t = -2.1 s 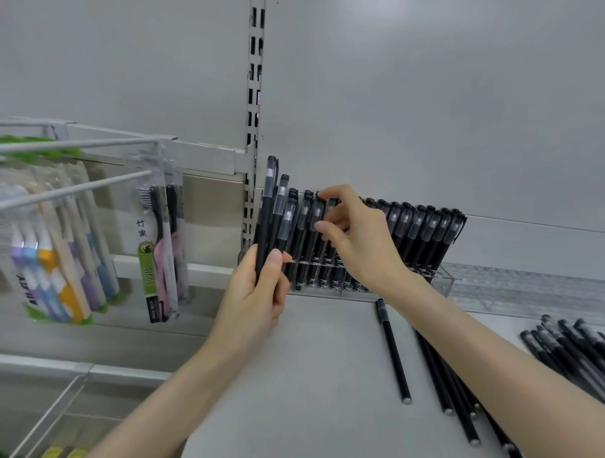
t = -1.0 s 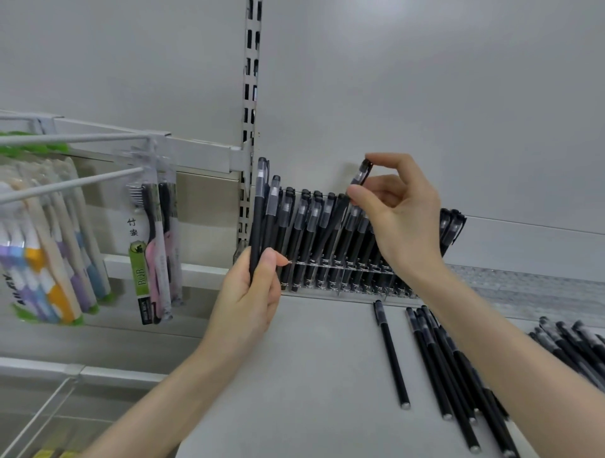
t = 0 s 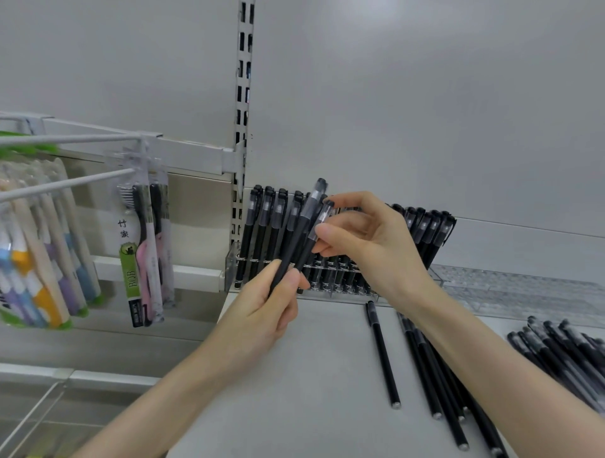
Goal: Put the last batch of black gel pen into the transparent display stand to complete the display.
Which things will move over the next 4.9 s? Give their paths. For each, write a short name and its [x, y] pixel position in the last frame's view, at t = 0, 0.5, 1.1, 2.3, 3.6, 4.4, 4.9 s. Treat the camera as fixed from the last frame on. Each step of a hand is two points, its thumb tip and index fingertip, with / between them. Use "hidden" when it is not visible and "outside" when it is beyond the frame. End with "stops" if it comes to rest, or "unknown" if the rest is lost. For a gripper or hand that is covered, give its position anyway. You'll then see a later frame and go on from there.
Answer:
black gel pen: [306, 247] [317, 253] [344, 220] [338, 247] hidden hidden hidden
black gel pen: [296, 238] [301, 243] [289, 243] [295, 246] [352, 229] [361, 256] hidden
black gel pen: [383, 354] [383, 354] [383, 354] [383, 354] [383, 354] [383, 354] [393, 363]
left hand: [298, 267]/[305, 282] [305, 267]/[298, 282] [294, 264]/[295, 283] [283, 263]/[302, 283] [307, 297]/[307, 270] [336, 312]/[321, 300] [471, 369]/[406, 326]
right hand: [319, 225]/[324, 203] [323, 229]/[334, 205] [357, 198]/[365, 164] [341, 212]/[339, 196] [359, 205]/[366, 177] [367, 237]/[365, 221] [439, 322]/[425, 311]

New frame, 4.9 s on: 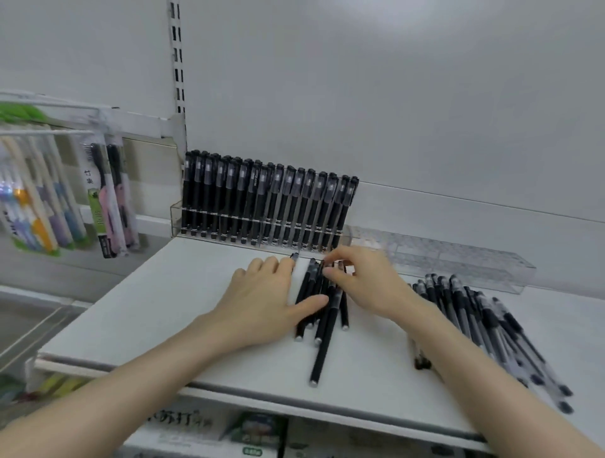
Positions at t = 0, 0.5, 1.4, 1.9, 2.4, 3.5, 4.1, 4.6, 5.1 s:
black gel pen: hidden hidden [293, 205] [278, 178] [269, 199] hidden hidden hidden hidden
black gel pen: hidden hidden [263, 229] [232, 207] [231, 203] [241, 210] [282, 182] [282, 207] hidden
black gel pen: [277, 289] [286, 297] [254, 229] [219, 212] [215, 213] [222, 223] [226, 214] [236, 211] [246, 226]
left hand: [327, 291]/[299, 265] [309, 289]/[294, 289] [270, 220]/[281, 227] [236, 203]/[244, 208] [228, 203]/[228, 222] [243, 221]/[241, 226] [234, 206]/[237, 224] [235, 211]/[244, 222] [252, 235]/[251, 234]
right hand: [324, 262]/[322, 256] [319, 282]/[314, 272] [295, 191]/[299, 181] [279, 166]/[296, 137] [277, 180]/[279, 159] [246, 197]/[257, 174] [294, 165]/[301, 142] [284, 191]/[288, 169] [258, 203]/[262, 176]

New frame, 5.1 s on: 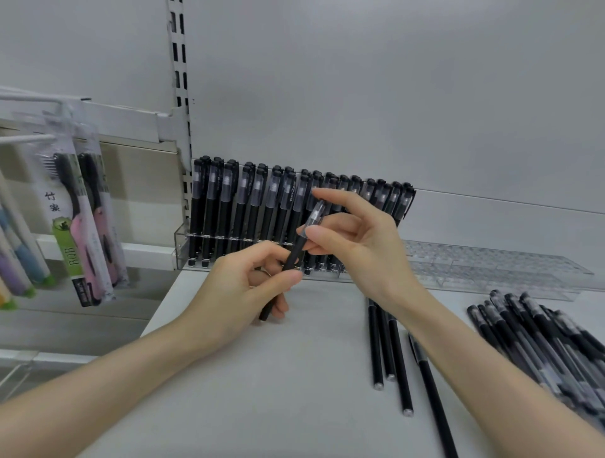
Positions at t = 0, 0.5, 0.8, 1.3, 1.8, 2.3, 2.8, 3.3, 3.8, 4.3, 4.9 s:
black gel pen: [292, 259] [350, 195] [332, 227] [341, 229] hidden hidden hidden hidden hidden hidden hidden
black gel pen: [385, 335] [385, 335] [385, 335] [385, 335] [385, 335] [385, 335] [375, 335] [362, 303] [391, 256] [368, 207] [359, 231]
black gel pen: [374, 340] [374, 340] [374, 340] [374, 340] [374, 340] [374, 340] [366, 338] [359, 300] [366, 235] [330, 218] [326, 222]
left hand: [301, 269]/[300, 268] [292, 278]/[292, 243] [292, 280]/[288, 248] [292, 285]/[285, 275] [430, 349]/[379, 305] [410, 344]/[383, 332] [395, 343]/[369, 333] [369, 300]/[365, 322] [367, 257]/[373, 274] [320, 233]/[330, 257] [321, 240]/[329, 250]
right hand: [307, 228]/[311, 192] [359, 170]/[374, 137] [338, 202]/[342, 176] [357, 209]/[357, 185] [415, 305]/[411, 295] [405, 327]/[401, 316] [404, 333]/[390, 311] [407, 313]/[392, 297] [424, 219]/[419, 203] [383, 172]/[397, 152] [368, 188]/[369, 183]

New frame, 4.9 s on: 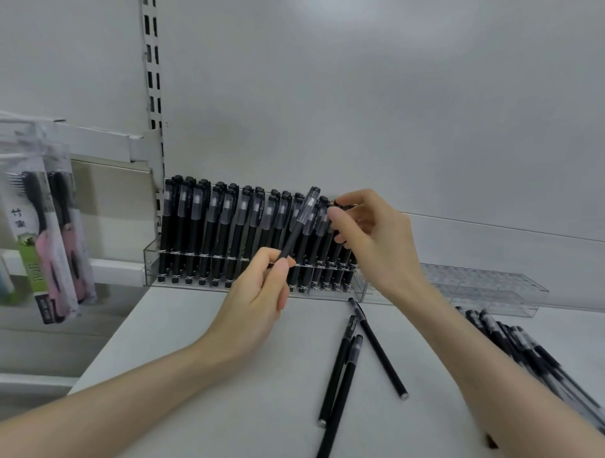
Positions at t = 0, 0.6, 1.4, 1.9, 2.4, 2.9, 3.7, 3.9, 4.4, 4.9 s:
black gel pen: [291, 240] [328, 251] [331, 241] [334, 252] hidden hidden hidden hidden hidden hidden
black gel pen: [377, 348] [377, 348] [377, 348] [377, 348] [377, 348] [380, 356] [353, 281] [351, 280] [366, 229] [346, 242]
black gel pen: [337, 370] [337, 370] [337, 370] [337, 370] [337, 370] [298, 350] [323, 287] [321, 287] [302, 267] [302, 269]
black gel pen: [339, 400] [339, 400] [339, 400] [339, 400] [339, 400] [294, 362] [316, 290] [313, 292] [295, 273] [294, 273]
left hand: [285, 257]/[293, 267] [314, 291]/[309, 292] [289, 297]/[289, 267] [291, 297]/[288, 268] [364, 347]/[327, 335] [319, 358]/[299, 350] [344, 300]/[334, 322] [342, 299]/[326, 319] [308, 272]/[311, 293] [309, 272]/[314, 293]
right hand: [330, 209]/[332, 204] [338, 231]/[353, 198] [343, 222]/[345, 196] [338, 231]/[338, 207] [345, 298]/[358, 294] [340, 337]/[350, 317] [365, 257]/[367, 244] [359, 256]/[365, 234] [369, 210]/[391, 178] [352, 219]/[355, 195]

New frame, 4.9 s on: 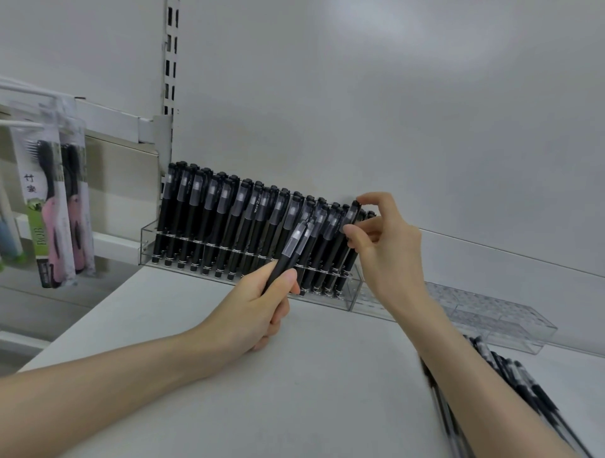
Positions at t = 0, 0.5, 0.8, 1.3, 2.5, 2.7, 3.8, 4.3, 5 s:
black gel pen: [337, 246] [344, 258] hidden hidden hidden hidden hidden hidden hidden
black gel pen: [288, 266] [290, 266] [298, 268] [313, 264] [350, 251] [349, 249] hidden hidden hidden
black gel pen: [278, 268] [280, 269] [285, 273] [288, 274] [292, 280] [292, 281] [298, 275] [304, 286] [393, 236]
left hand: [294, 270]/[296, 292] [295, 270]/[297, 294] [303, 275]/[304, 297] [302, 273]/[313, 292] [300, 279]/[307, 296] [300, 278]/[307, 295] [301, 278]/[309, 288] [313, 294]/[311, 291] [287, 305]/[288, 272]
right hand: [346, 223]/[352, 199] [343, 230]/[348, 208] [321, 239]/[329, 229] [328, 241]/[339, 226] [361, 227]/[370, 203] [359, 228]/[362, 203] [339, 229]/[340, 226] [320, 252]/[325, 225] [406, 211]/[419, 181]

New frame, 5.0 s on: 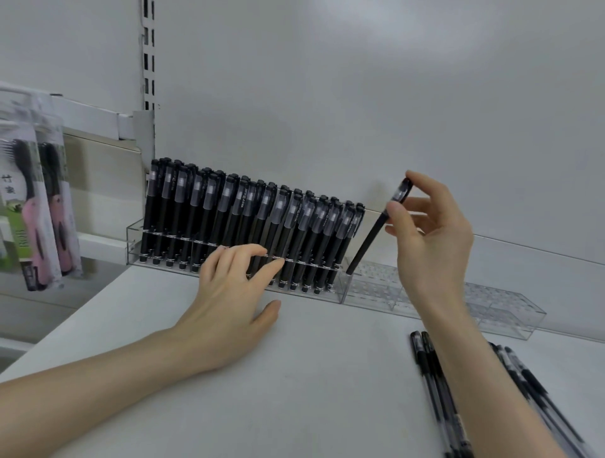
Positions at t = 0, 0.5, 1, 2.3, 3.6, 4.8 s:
black gel pen: [379, 226] [358, 235] [347, 246] [344, 251] hidden hidden
bunch of clear-barreled gel pens: hidden hidden hidden hidden [436, 368] [378, 222]
left hand: [276, 299]/[278, 267] [273, 298]/[275, 260] [272, 299]/[275, 263] [268, 301]/[272, 267] [458, 374]/[428, 368] [376, 245]/[380, 255]
right hand: [392, 201]/[404, 170] [372, 209]/[379, 183] [361, 223]/[364, 202] [357, 226]/[362, 212] [507, 374]/[480, 343] [440, 205]/[462, 178]

